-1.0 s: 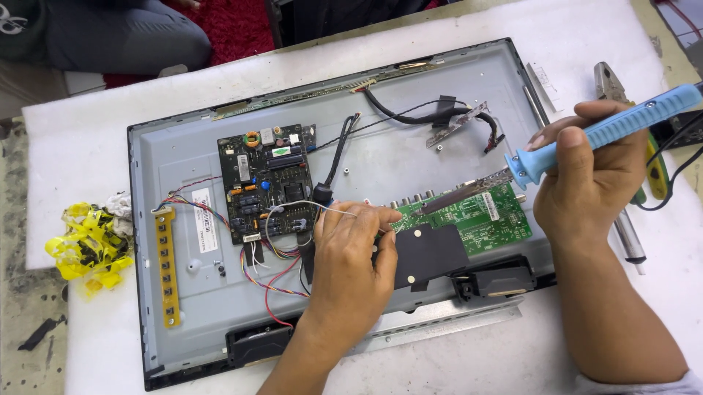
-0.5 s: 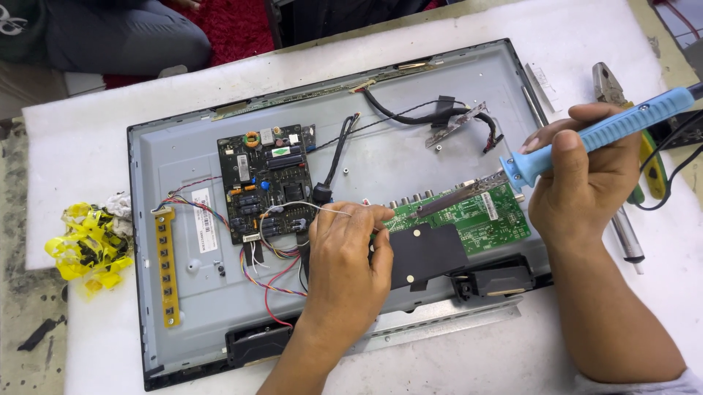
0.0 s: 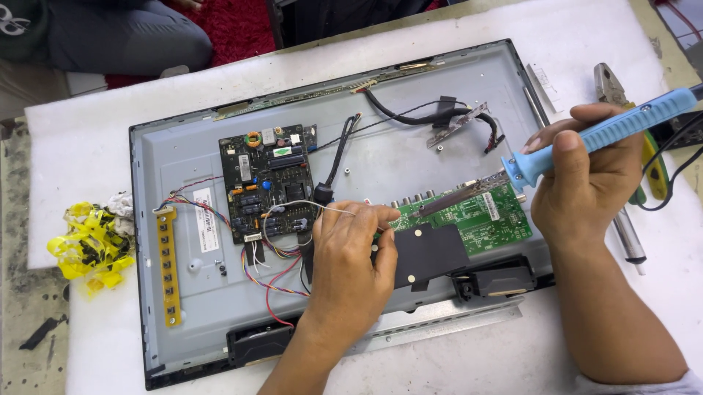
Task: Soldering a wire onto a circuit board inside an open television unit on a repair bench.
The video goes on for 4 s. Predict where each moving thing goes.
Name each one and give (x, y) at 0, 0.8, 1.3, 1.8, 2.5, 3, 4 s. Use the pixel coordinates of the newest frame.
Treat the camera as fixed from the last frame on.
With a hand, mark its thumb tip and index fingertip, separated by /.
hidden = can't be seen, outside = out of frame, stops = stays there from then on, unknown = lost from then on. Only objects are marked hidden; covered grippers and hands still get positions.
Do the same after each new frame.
blue soldering iron: (556, 155) (559, 156) (552, 159) (547, 160) (551, 159) (556, 157) (537, 159)
left hand: (386, 233)/(392, 223) (385, 234)/(393, 223) (387, 236)/(395, 221) (391, 238)/(399, 223) (387, 234)/(395, 220) (369, 234)/(379, 220) (371, 230)/(381, 216)
right hand: (566, 132)/(580, 117) (573, 132)/(585, 117) (566, 136)/(577, 119) (559, 139)/(572, 120) (566, 137)/(578, 120) (574, 136)/(583, 119) (550, 143)/(564, 123)

